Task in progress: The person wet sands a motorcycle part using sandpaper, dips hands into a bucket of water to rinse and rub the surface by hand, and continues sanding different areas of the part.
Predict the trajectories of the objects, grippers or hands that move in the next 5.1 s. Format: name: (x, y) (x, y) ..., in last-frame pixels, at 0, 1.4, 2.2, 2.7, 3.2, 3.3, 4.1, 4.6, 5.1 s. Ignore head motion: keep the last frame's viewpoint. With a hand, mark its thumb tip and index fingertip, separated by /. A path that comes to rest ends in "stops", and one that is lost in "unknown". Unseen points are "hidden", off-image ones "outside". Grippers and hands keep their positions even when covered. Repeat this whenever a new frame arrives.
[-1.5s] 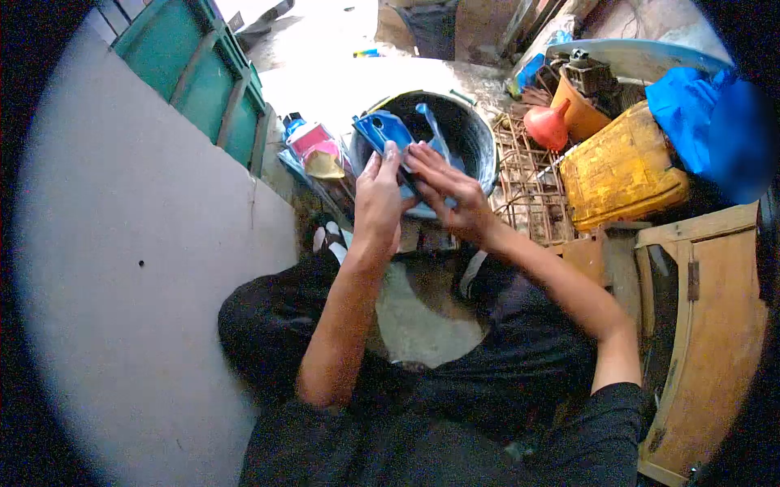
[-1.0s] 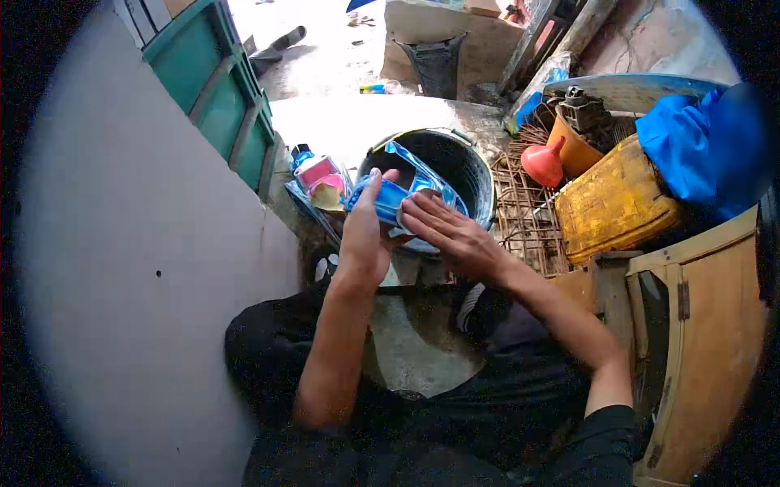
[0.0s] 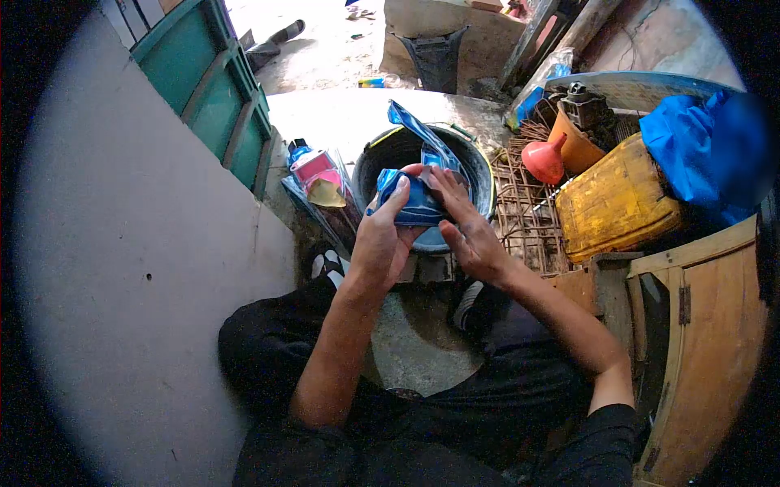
blue motorcycle cover panel: (420, 197) (416, 201) (427, 205) (434, 211) (436, 216) (429, 210) (421, 203) (416, 188) (418, 197)
small piece of gray sandpaper: (433, 181) (422, 193) (441, 180) (440, 188) (438, 178) (433, 187) (419, 184) (423, 180) (426, 177)
left hand: (403, 182)/(420, 169) (395, 183)/(407, 162) (404, 188)/(414, 170) (418, 195)/(428, 174) (421, 195)/(428, 176) (415, 192)/(421, 173) (403, 187)/(409, 167) (389, 179)/(385, 158) (395, 184)/(399, 166)
right hand: (439, 226)/(433, 176) (439, 237)/(425, 192) (451, 204)/(442, 177) (455, 216)/(437, 192) (455, 204)/(441, 178) (451, 215)/(436, 182) (424, 243)/(428, 186) unknown

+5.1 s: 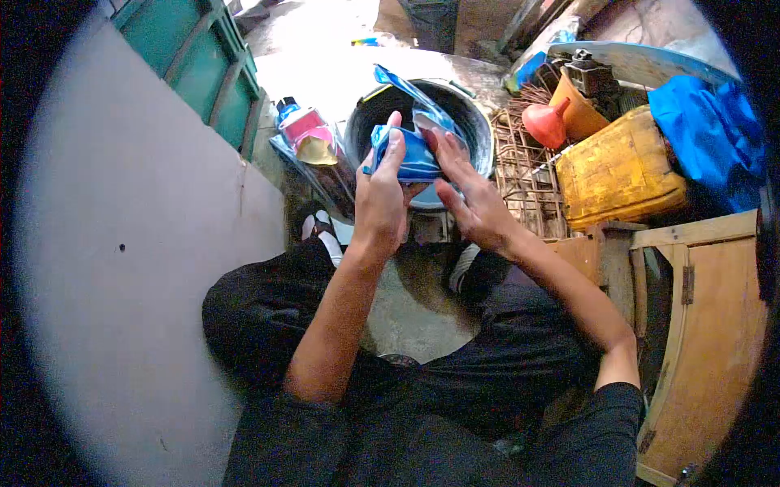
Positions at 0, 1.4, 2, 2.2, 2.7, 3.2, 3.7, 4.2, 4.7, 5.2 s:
blue motorcycle cover panel: (417, 147) (395, 145) (386, 154) (386, 158) (381, 151) (450, 125) (397, 137) (416, 138) (446, 161) (447, 165)
small piece of gray sandpaper: (427, 127) (426, 164) (431, 171) (446, 156) (431, 165) (461, 159) (444, 184) (442, 175) (450, 174) (451, 171)
left hand: (392, 132)/(396, 115) (338, 114)/(384, 106) (327, 119)/(380, 118) (334, 117)/(388, 121) (321, 112)/(372, 115) (455, 72)/(474, 104) (374, 81)/(410, 99) (388, 88)/(429, 110) (454, 141)/(462, 151) (432, 130)/(449, 151)
right hand: (434, 186)/(434, 136) (450, 196)/(432, 179) (453, 197)/(444, 186) (468, 178)/(461, 169) (443, 209)/(438, 173) (470, 184)/(461, 147) (446, 199)/(435, 175) (457, 199)/(430, 173) (457, 213)/(427, 185) (454, 200)/(433, 178)

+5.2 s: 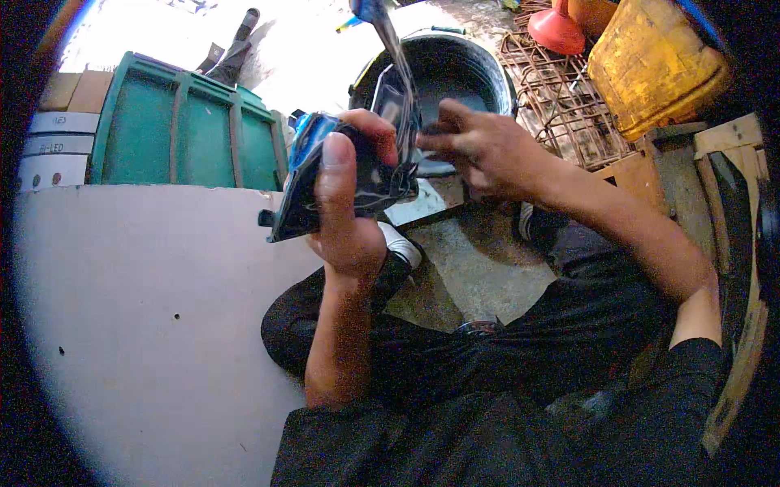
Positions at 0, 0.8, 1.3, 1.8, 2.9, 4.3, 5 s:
blue motorcycle cover panel: (370, 156) (360, 159) (366, 161) (368, 164) (362, 161) (342, 155) (336, 157)
small piece of gray sandpaper: (434, 134) (435, 126) (434, 132) (433, 147) (427, 142) (425, 123) (420, 123)
left hand: (316, 138)/(380, 133) (275, 141)/(347, 118) (297, 138)/(360, 126) (293, 139)/(355, 124) (267, 150)/(330, 127) (230, 170)/(267, 144) (230, 173)/(263, 146)
right hand: (453, 164)/(414, 151) (457, 152)/(414, 146) (454, 152)/(418, 143) (465, 167)/(416, 164) (462, 162)/(410, 161) (451, 164)/(406, 147) (456, 139)/(409, 136)

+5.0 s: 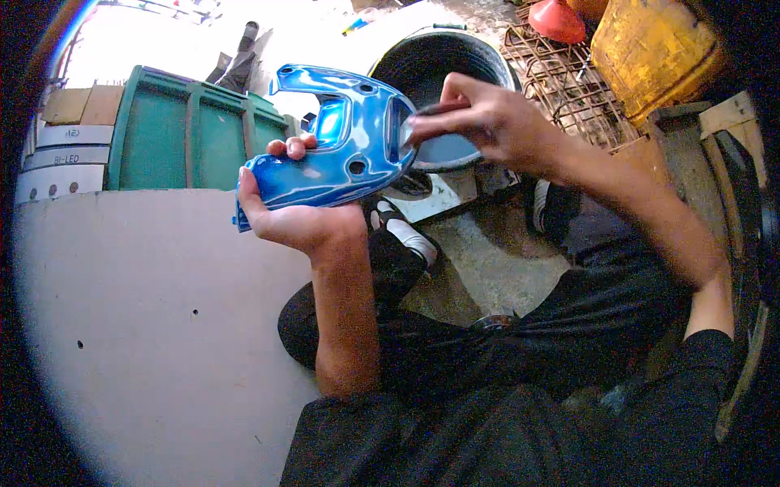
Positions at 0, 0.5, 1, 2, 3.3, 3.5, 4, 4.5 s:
blue motorcycle cover panel: (342, 155) (348, 153) (354, 151) (351, 155) (364, 154) (359, 155) (370, 156) (384, 158)
small piece of gray sandpaper: (420, 118) (425, 127) (427, 121) (415, 152) (428, 159) (426, 143) (432, 159) (435, 167)
left hand: (242, 173)/(273, 147) (246, 170)/(280, 144) (254, 162)/(292, 137) (259, 163)/(311, 129) (305, 136)/(352, 125) (281, 138)/(323, 126) (286, 142)/(345, 122) (334, 138)/(383, 128)
right hand: (457, 132)/(410, 131) (459, 137)/(412, 146) (463, 133)/(421, 137) (448, 164)/(415, 155) (447, 173)/(428, 158) (443, 159)/(414, 145) (454, 175)/(440, 171) (454, 183)/(453, 179)

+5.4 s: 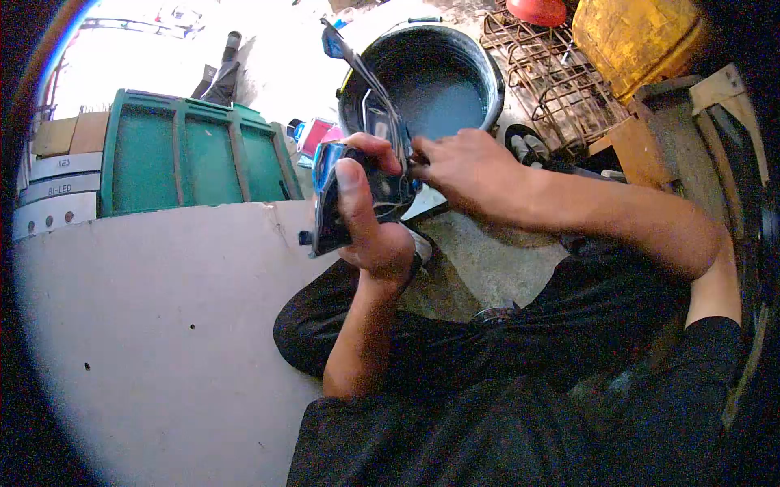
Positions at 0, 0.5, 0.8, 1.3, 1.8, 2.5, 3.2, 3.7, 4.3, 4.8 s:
blue motorcycle cover panel: (374, 170) (367, 172) (371, 174) (365, 175) (357, 177) (353, 182) (337, 177) (349, 169) stops
small piece of gray sandpaper: (417, 159) (415, 158) (413, 160) (406, 144) (403, 166) (410, 163) (409, 162) (416, 151) (422, 164) (421, 160)
left hand: (326, 162)/(377, 145) (311, 171)/(364, 145) (330, 176)/(378, 148) (303, 185)/(354, 151) (310, 189)/(353, 148) (292, 191)/(345, 146) (267, 182)/(317, 137) (283, 174)/(330, 136) (285, 150)/(329, 124) (335, 146)/(378, 134)
right hand: (437, 181)/(427, 178) (450, 186)/(427, 180) (445, 186)/(419, 177) (438, 170)/(409, 155) (436, 190)/(404, 166) (442, 198)/(420, 179) (450, 199)/(427, 178) (447, 177)/(418, 160) (452, 185)/(433, 169) (452, 189)/(429, 168)

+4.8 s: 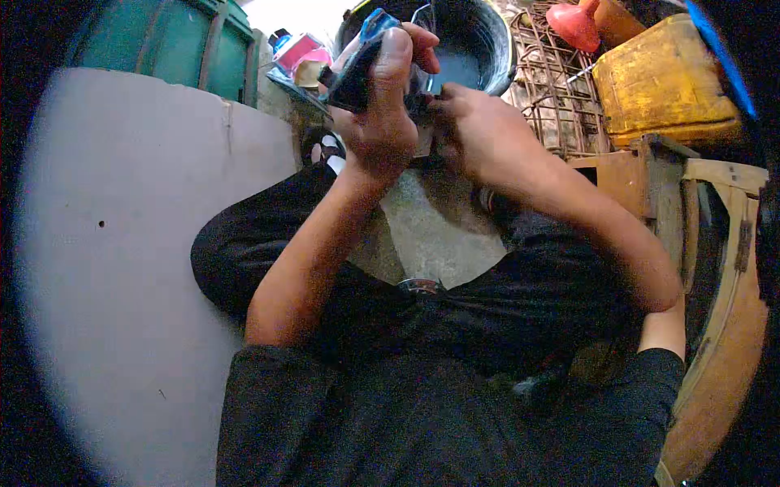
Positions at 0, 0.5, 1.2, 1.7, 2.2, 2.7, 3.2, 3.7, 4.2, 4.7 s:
blue motorcycle cover panel: (385, 61) (384, 62) (400, 70) (405, 72) (400, 62) (410, 69) (403, 64) (413, 70) (401, 61) (400, 56)
left hand: (389, 32)/(428, 48) (363, 24)/(406, 40) (362, 35)/(416, 43) (390, 30)/(427, 45) (366, 20)/(420, 33) (381, 22)/(430, 42) (374, 19)/(419, 36) (390, 29)/(429, 44) (421, 38)/(443, 49) (422, 37)/(443, 50)
right hand: (453, 141)/(434, 112) (448, 143)/(440, 130) (442, 129)/(441, 125) (443, 138)/(441, 134) (445, 132)/(435, 123) (452, 132)/(450, 128) (452, 141)/(447, 134) (442, 146)/(441, 139) (448, 138)/(441, 128) (450, 146)/(447, 132)

